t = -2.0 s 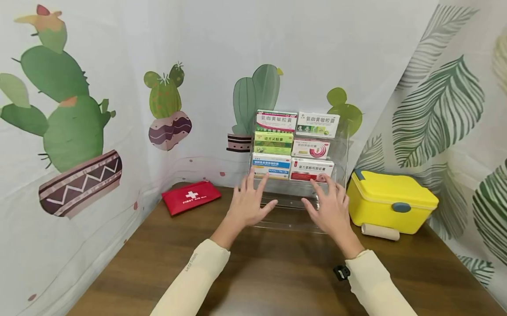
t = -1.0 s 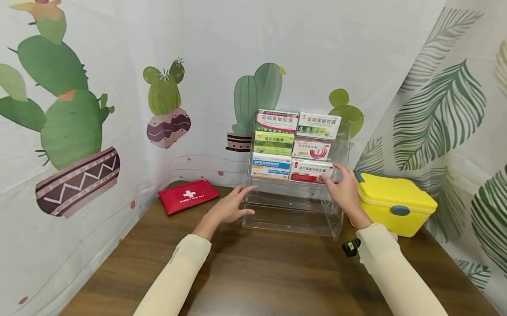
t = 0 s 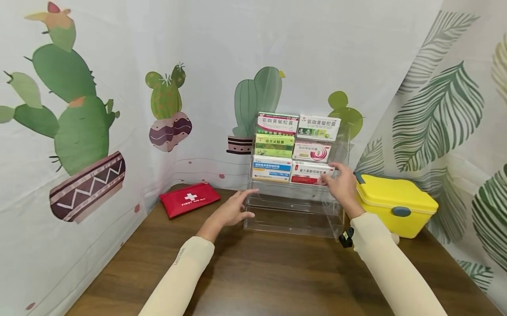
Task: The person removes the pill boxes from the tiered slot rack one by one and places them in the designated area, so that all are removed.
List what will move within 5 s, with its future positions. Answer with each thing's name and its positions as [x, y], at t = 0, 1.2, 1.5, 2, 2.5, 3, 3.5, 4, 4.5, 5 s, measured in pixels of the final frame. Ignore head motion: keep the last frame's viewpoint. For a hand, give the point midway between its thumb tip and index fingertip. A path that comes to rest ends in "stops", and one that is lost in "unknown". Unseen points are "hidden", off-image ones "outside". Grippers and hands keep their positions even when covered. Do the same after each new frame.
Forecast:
red and white pill box: [312, 174] [317, 160] [319, 159] [319, 166] [316, 176] [310, 191] [304, 202] [304, 213] [308, 224] [315, 237]
right hand: [327, 169] [336, 156] [340, 156] [341, 162] [337, 172] [331, 186] [324, 197] [324, 206] [328, 216] [335, 229]

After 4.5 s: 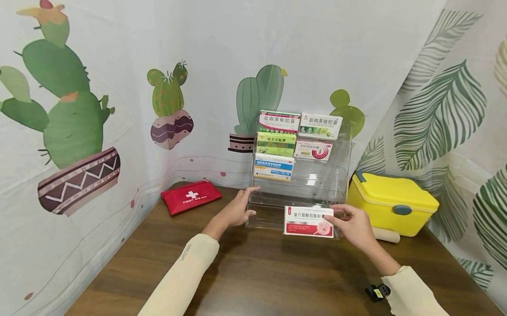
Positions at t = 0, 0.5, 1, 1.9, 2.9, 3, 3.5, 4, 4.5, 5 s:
red and white pill box: [309, 222] [316, 235] [323, 242] [325, 246] [314, 244] [314, 244] [315, 245] [308, 245] stops
right hand: [329, 214] [337, 227] [342, 234] [343, 240] [333, 238] [333, 239] [334, 238] [330, 237] [331, 237] [334, 231]

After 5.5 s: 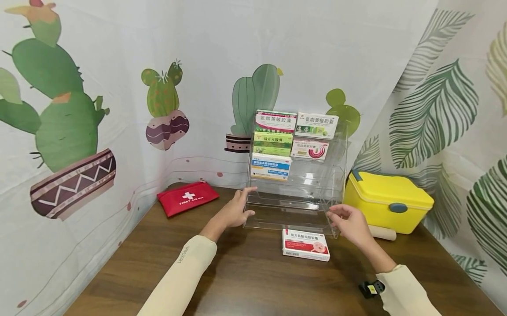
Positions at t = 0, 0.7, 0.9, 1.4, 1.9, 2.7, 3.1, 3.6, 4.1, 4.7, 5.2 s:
blue and white pill box: [270, 168] [270, 168] [270, 168] [270, 168] [270, 168] [270, 168] [271, 168] [270, 167] [271, 167] [278, 161] [286, 161]
right hand: [330, 212] [316, 188] [314, 184] [308, 175] [299, 166] [289, 163] [288, 164] [288, 162] [288, 161] [296, 158] [305, 158]

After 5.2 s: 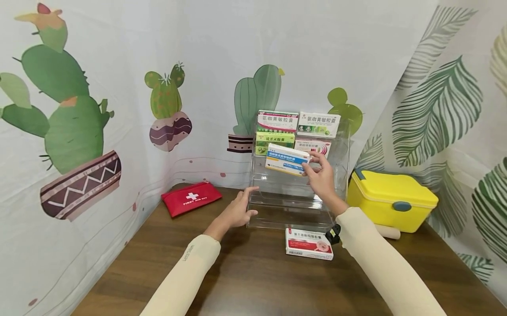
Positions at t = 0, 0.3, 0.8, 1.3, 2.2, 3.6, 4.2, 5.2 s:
blue and white pill box: [288, 161] [290, 163] [294, 175] [297, 187] [287, 215] [273, 237] [268, 238] [264, 241]
right hand: [307, 158] [310, 160] [317, 174] [319, 185] [309, 210] [292, 230] [286, 230] [286, 228]

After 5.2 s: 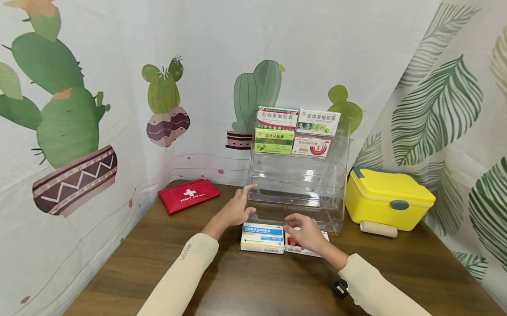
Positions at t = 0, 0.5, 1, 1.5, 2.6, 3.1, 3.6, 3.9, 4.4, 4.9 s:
right hand: [285, 226] [282, 231] [285, 218] [295, 199] [324, 154] [329, 142] stops

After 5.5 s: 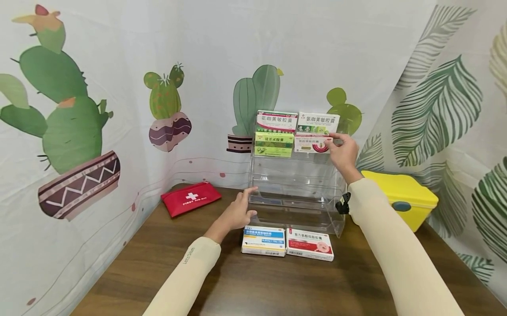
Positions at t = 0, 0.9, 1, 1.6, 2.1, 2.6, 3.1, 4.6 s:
white pill box with pink swirl: [314, 144] [318, 137] [318, 138] [319, 151] [322, 166] [324, 184] [328, 201] [351, 239]
right hand: [329, 136] [337, 131] [337, 133] [339, 146] [343, 162] [346, 179] [348, 195] [368, 231]

